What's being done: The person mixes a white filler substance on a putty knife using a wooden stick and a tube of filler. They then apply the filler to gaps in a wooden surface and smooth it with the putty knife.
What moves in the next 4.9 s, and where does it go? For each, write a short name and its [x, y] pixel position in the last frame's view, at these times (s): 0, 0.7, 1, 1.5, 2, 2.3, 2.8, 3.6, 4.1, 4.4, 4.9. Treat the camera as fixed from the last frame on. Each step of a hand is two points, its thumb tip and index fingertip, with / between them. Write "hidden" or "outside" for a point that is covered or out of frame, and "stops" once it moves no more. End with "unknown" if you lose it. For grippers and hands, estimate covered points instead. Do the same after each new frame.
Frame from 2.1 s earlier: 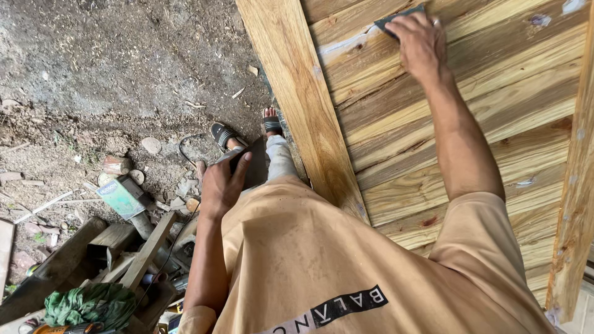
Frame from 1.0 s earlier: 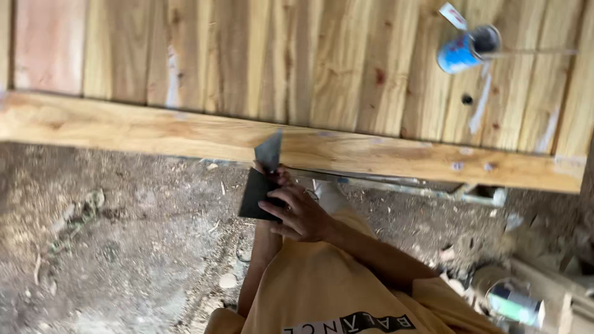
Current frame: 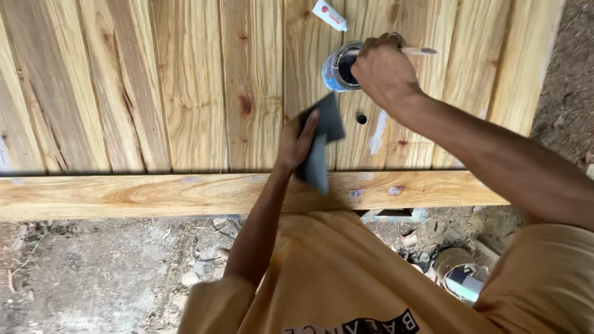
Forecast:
dark metal putty scraper blade: [326, 118] [325, 92] [328, 80] [342, 67] [333, 87] [322, 95] [311, 102] [304, 96] [260, 163] [254, 139] [266, 179]
dark metal putty scraper blade: [316, 165] [323, 140] [316, 128] [316, 106] [293, 134] [286, 143] [274, 147] [282, 137] [244, 205] [243, 189] [243, 224]
long wooden stick: [394, 51] [414, 78] [418, 96] [422, 114] [393, 123] [402, 122] [385, 123] [466, 41] outside stops
small white tube with red logo: [329, 15] [329, 15] [329, 15] [329, 15] [329, 15] hidden hidden hidden [353, 4] [312, 76] [306, 227]
left hand: [315, 113]/[316, 115] [326, 92]/[322, 94] [313, 77]/[317, 79] [323, 47]/[329, 67] [314, 59]/[333, 71] [306, 69]/[323, 85] [292, 74]/[311, 85] [279, 84]/[295, 96] [237, 153]/[254, 157] [228, 131]/[246, 135] [245, 162]/[264, 165]
right hand: [374, 68]/[381, 60] [406, 79]/[416, 90] [439, 121]/[436, 112] [456, 145]/[449, 134] [418, 141]/[414, 126] [427, 135]/[428, 122] [418, 142]/[409, 130] [468, 51]/[470, 54] [354, 30]/[349, 10] [318, 91]/[321, 72] [312, 201]/[304, 201]

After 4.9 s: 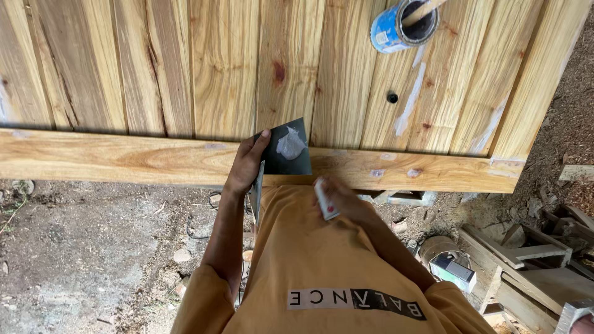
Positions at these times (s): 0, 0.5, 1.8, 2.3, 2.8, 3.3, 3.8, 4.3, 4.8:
dark metal putty scraper blade: [286, 148] [326, 181] [307, 160] [295, 121] [322, 154] [318, 143] [329, 155] [348, 153] [346, 154]
dark metal putty scraper blade: [257, 193] [281, 219] [279, 212] [337, 182] [356, 157] [357, 151] [381, 152] [384, 181] [403, 150]
small white tube with red logo: [326, 199] [366, 194] [378, 124] [363, 105] stops
left hand: [267, 128]/[284, 135] [308, 159]/[322, 162] [276, 145]/[295, 149] [261, 132]/[282, 126] [317, 169]/[319, 142] [308, 133]/[318, 125] [315, 132]/[329, 125] [328, 144]/[346, 127] [315, 139]/[331, 119]
right hand: [323, 180]/[315, 180] [372, 186]/[365, 173] [375, 121]/[378, 111] [353, 185]/[346, 168] [360, 169]/[358, 141] [377, 169]/[350, 160] [385, 165]/[359, 155] [387, 188]/[380, 192] [414, 174]/[392, 156]

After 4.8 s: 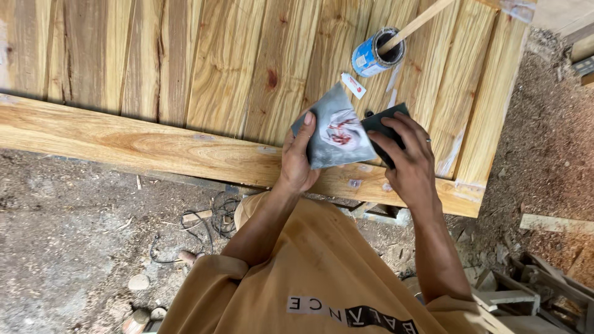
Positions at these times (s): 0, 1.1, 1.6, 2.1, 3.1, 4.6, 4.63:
dark metal putty scraper blade: [335, 131] [315, 142] [302, 134] [287, 126] [286, 146] [250, 152] [248, 146]
dark metal putty scraper blade: [385, 132] [359, 116] [339, 113] [318, 131] [321, 123] [274, 130] [270, 133]
left hand: [308, 113]/[323, 100] [307, 121]/[322, 121] [285, 111]/[291, 110] [257, 115]/[275, 98] [257, 133]/[271, 124] [224, 133]/[237, 127] [225, 133]/[238, 127]
right hand: [395, 157]/[376, 134] [364, 142]/[340, 133] [354, 136]/[326, 127] [325, 143]/[305, 140] [291, 70]/[254, 93] [296, 143]/[260, 140] [297, 145]/[262, 144]

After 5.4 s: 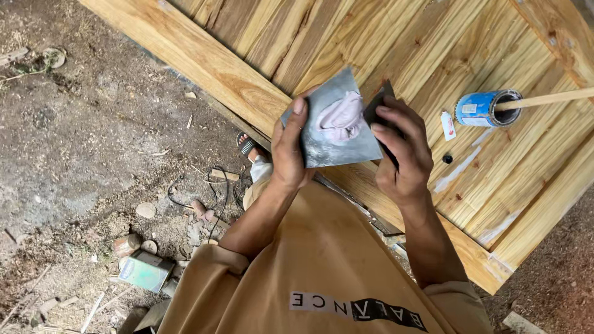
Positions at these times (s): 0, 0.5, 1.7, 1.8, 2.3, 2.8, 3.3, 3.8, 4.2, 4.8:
dark metal putty scraper blade: [334, 121] [358, 111] [338, 114] [338, 108] [336, 89] [347, 101] [323, 125] [334, 119] [331, 109] [365, 137]
dark metal putty scraper blade: [381, 116] [382, 128] [388, 120] [376, 127] [394, 125] [360, 127] [374, 119] [373, 126] [377, 108] [401, 143]
left hand: [299, 102]/[327, 89] [354, 130]/[361, 100] [326, 91]/[344, 87] [322, 93]/[338, 80] [314, 106]/[322, 71] [342, 96]/[350, 88] [319, 94]/[331, 105] [319, 94]/[336, 88] [302, 93]/[322, 86] [341, 114]/[353, 113]
right hand: [384, 132]/[376, 124] [395, 139]/[394, 101] [391, 129]/[374, 120] [381, 157]/[376, 146] [405, 136]/[410, 99] [360, 148]/[347, 134] [382, 142]/[353, 124] [380, 132]/[365, 120] [376, 119]/[372, 107] [396, 82]/[353, 96]

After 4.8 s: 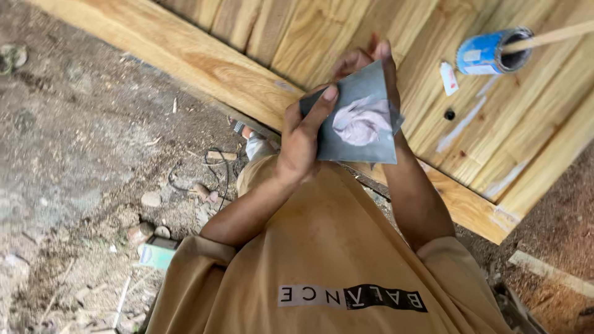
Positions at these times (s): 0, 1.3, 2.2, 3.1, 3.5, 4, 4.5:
dark metal putty scraper blade: [355, 117] [308, 119] [297, 86] [141, 96] [84, 83] [89, 125] [116, 111]
dark metal putty scraper blade: [395, 119] [350, 99] [314, 101] [184, 87] [110, 56] outside outside
left hand: [327, 92]/[342, 90] [304, 89]/[316, 107] [273, 76]/[296, 70] [101, 73]/[133, 75] [40, 54]/[82, 55] [55, 116]/[79, 109] [94, 106]/[112, 105]
right hand: [388, 51]/[342, 69] [370, 133]/[328, 119] [327, 114]/[307, 104] [206, 99]/[165, 85] [141, 78]/[101, 79] outside outside

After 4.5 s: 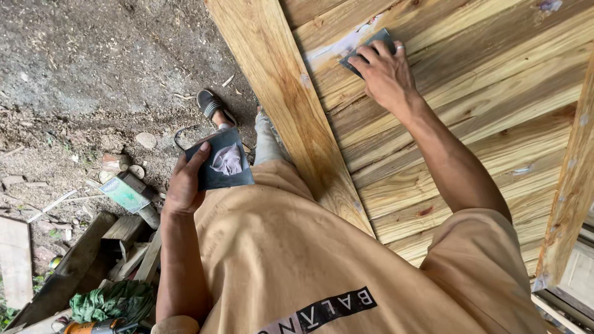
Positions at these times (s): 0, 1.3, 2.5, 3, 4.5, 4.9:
dark metal putty scraper blade: [221, 161] [206, 95] [219, 141] [224, 139] [214, 132] [218, 134]
dark metal putty scraper blade: [368, 52] [370, 44] [383, 32] [396, 23] [434, 9] [445, 11]
left hand: [205, 148]/[216, 146] [181, 71]/[207, 74] [203, 124]/[216, 128] [208, 121]/[221, 126] [195, 116]/[208, 119] [200, 118]/[212, 123]
right hand: [372, 82]/[355, 60] [364, 71]/[353, 51] [386, 61]/[374, 31] [394, 59]/[384, 27] [438, 38]/[432, 13] [453, 43]/[448, 14]

